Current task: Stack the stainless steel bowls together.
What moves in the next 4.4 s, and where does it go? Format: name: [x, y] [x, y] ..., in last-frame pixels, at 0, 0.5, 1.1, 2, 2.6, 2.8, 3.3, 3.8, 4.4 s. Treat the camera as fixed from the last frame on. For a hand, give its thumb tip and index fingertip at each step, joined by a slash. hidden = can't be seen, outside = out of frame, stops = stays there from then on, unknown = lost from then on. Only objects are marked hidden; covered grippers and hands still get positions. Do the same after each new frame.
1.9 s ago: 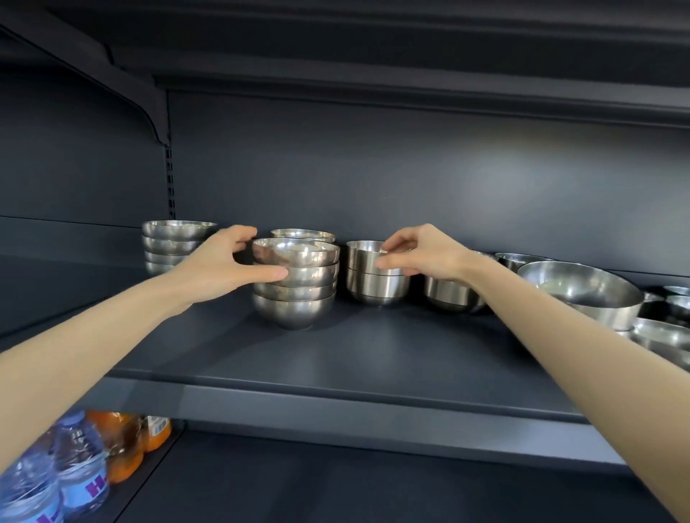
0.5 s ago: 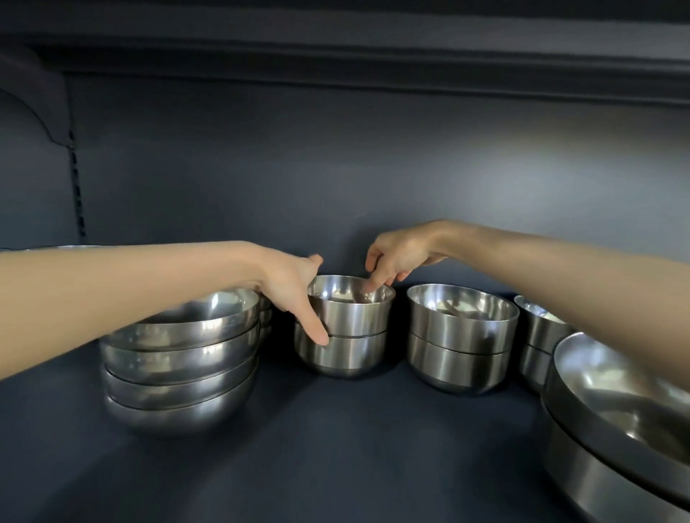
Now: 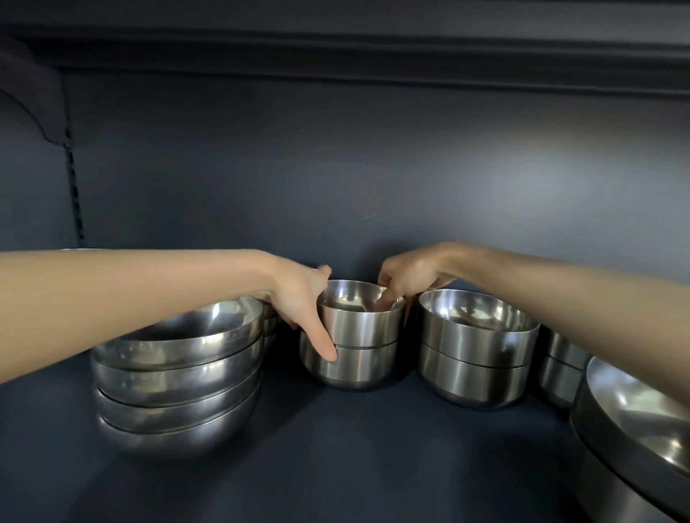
pair of straight-sided steel bowls: [350, 333] [356, 314] [408, 245] [471, 277] [473, 276] [471, 277] [473, 279] [467, 277] [433, 272]
pair of straight-sided steel bowls: [475, 347] [475, 347] [475, 347] [475, 347] [475, 347] [475, 347] [473, 364] [469, 362] [439, 358]
left hand: [332, 347]/[324, 260] [334, 336]/[328, 254] [396, 269]/[369, 194] [488, 306]/[430, 231] [492, 326]/[473, 279] [502, 340]/[457, 287] [509, 333]/[444, 281] [492, 327]/[446, 276] [448, 327]/[413, 271]
right hand: [376, 309]/[392, 302] [391, 285]/[382, 289] [453, 203]/[449, 222] [516, 229]/[523, 271] [530, 250]/[518, 264] [516, 281]/[514, 238] [510, 275]/[526, 267] [510, 281]/[515, 268] [472, 276]/[488, 257]

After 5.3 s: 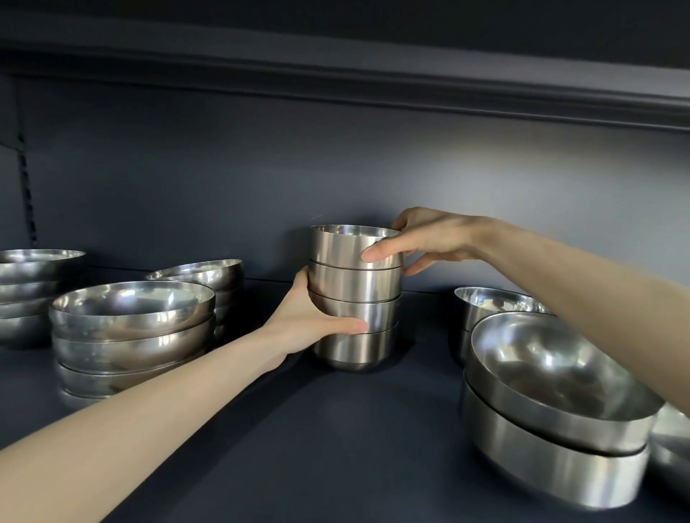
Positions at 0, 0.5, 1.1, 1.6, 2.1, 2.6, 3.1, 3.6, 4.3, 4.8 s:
pair of straight-sided steel bowls: [355, 334] [354, 334] [349, 336] [373, 339] stops
pair of straight-sided steel bowls: [558, 408] [558, 408] [558, 408] [558, 408] [558, 408] [557, 409] [553, 408] [552, 410] [566, 344] [582, 256]
left hand: [365, 326]/[325, 265] [366, 327]/[320, 263] [362, 306]/[305, 240] [458, 305]/[425, 250] [579, 436]/[467, 316] [589, 456]/[501, 351] [590, 449]/[483, 338] [598, 457]/[499, 340] [640, 404]/[518, 274] [636, 293]/[537, 195]
right hand: [365, 259]/[382, 249] [364, 263]/[372, 258] [379, 239]/[404, 210] [518, 247]/[521, 237] [588, 336]/[562, 303] [597, 337]/[569, 327] [595, 339]/[570, 330] [590, 348]/[573, 341] [606, 291]/[582, 271] [626, 215]/[606, 199]

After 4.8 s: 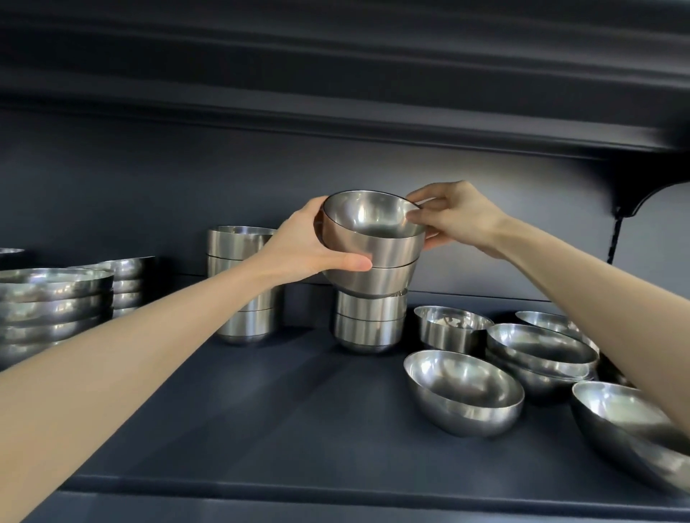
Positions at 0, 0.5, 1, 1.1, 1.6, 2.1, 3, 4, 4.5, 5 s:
pair of straight-sided steel bowls: [371, 244] [382, 239] [379, 256] [377, 258] [372, 268] [371, 268] [370, 268] [346, 266] stops
pair of straight-sided steel bowls: [369, 320] [369, 320] [369, 320] [369, 320] [369, 320] [369, 320] [366, 323] [344, 321] [335, 316] [335, 316]
left hand: [375, 265]/[347, 200] [385, 258]/[364, 202] [382, 268]/[364, 218] [380, 269]/[361, 223] [374, 268]/[355, 244] [372, 283]/[345, 258] [366, 291]/[346, 261] [341, 297]/[319, 269] [406, 343]/[392, 314] [457, 411]/[404, 336]
right hand: [408, 215]/[402, 203] [412, 213]/[408, 201] [406, 230]/[404, 222] [402, 233]/[401, 226] [395, 236]/[396, 250] [390, 248]/[393, 242] [382, 262]/[396, 236] [368, 255]/[389, 239] [446, 302]/[451, 297] [498, 357]/[492, 340]

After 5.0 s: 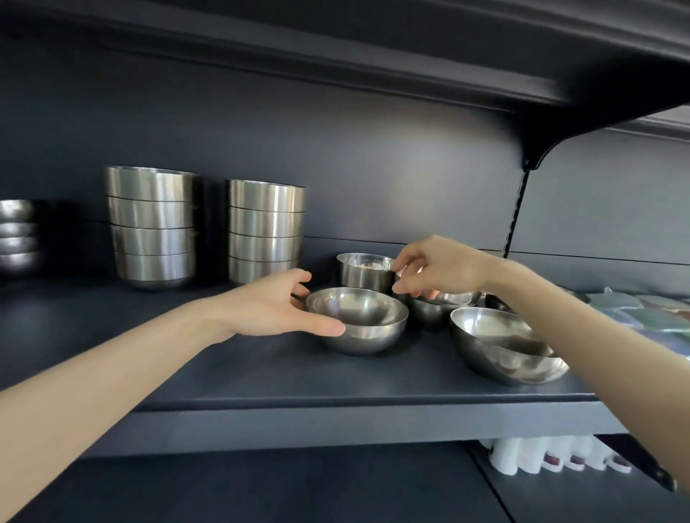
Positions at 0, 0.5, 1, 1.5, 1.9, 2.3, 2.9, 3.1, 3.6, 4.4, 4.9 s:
round steel bowl: [357, 319] [357, 313] [388, 235] [440, 267] [439, 272] [440, 273] [441, 272] [442, 272] [440, 273] stops
pair of round steel bowls: [444, 307] [444, 307] [444, 307] [444, 307] [444, 307] [444, 307] [444, 307] [444, 307] [444, 307] [431, 307] [429, 308]
left hand: [342, 330]/[313, 273] [355, 333]/[337, 310] [382, 251]/[367, 222] [444, 270]/[414, 257] [440, 281]/[409, 259] [431, 278]/[424, 265] [433, 278]/[408, 256] [431, 277]/[415, 261] [429, 292]/[411, 260] [434, 295]/[423, 284] [436, 289]/[420, 279]
right hand: [393, 287]/[393, 274] [394, 294]/[385, 282] [428, 230]/[421, 226] [478, 259]/[472, 261] [467, 261]/[461, 264] [464, 266]/[462, 266] [482, 274]/[467, 264] [486, 272]/[471, 265] [478, 277]/[463, 263] [468, 281]/[458, 264] [476, 281]/[459, 266]

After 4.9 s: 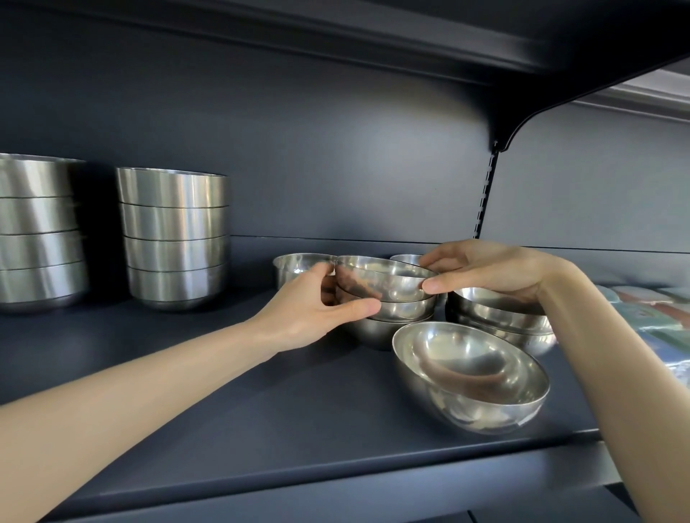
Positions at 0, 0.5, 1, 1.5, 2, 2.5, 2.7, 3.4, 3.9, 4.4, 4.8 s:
round steel bowl: [383, 279] [385, 278] [386, 278] [387, 266] [417, 226] [478, 228] [493, 243] [481, 303] stops
pair of round steel bowls: [381, 320] [383, 320] [383, 320] [384, 309] [423, 272] [513, 289] [534, 313] [519, 374] [514, 372] [518, 374] [511, 370]
round steel bowl: [470, 376] [470, 376] [470, 376] [470, 376] [470, 376] [470, 376] [470, 376] [470, 376] [470, 376] [470, 376] [481, 400]
left hand: [379, 303]/[363, 289] [375, 293]/[362, 287] [376, 316]/[366, 297] [376, 305]/[366, 290] [411, 267]/[395, 253] [502, 281]/[463, 252] [507, 300]/[475, 269] [489, 368]/[464, 332] [478, 370]/[462, 329] [482, 320]/[461, 318] [499, 375]/[453, 325]
right hand: [426, 292]/[414, 268] [424, 292]/[410, 258] [422, 299]/[409, 255] [424, 294]/[411, 248] [463, 248]/[443, 211] [547, 262]/[496, 205] [592, 276]/[508, 218] [584, 346]/[499, 265] [588, 349]/[507, 272] [558, 355]/[523, 315] [555, 358]/[519, 307]

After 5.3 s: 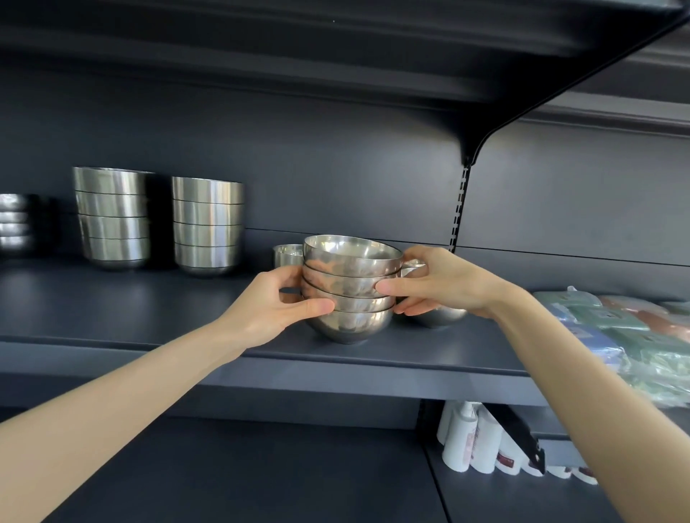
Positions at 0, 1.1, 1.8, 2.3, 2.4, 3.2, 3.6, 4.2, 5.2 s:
round steel bowl: [351, 256] [212, 233] stops
pair of round steel bowls: [348, 294] [203, 263] [211, 262] stops
round steel bowl: [348, 325] [185, 281] [187, 274] stops
straight-sided steel bowl: [399, 265] [399, 265] [399, 265] [399, 265] [399, 265] [399, 265] [399, 261] [331, 223] [306, 236]
left hand: [331, 302]/[328, 278] [184, 272]/[186, 254] [201, 269]/[187, 248] [346, 262]/[337, 240] [351, 262]/[341, 241] [381, 264]/[366, 243] [381, 263]/[369, 244] [312, 229]/[303, 205] [285, 245]/[281, 227]
right hand: [373, 289]/[382, 272] [215, 255]/[238, 247] [297, 243]/[311, 228] [403, 243]/[407, 226] [410, 244]/[414, 228] [411, 252]/[427, 259] [425, 254]/[427, 260] [360, 216]/[360, 220] [330, 242]/[327, 237]

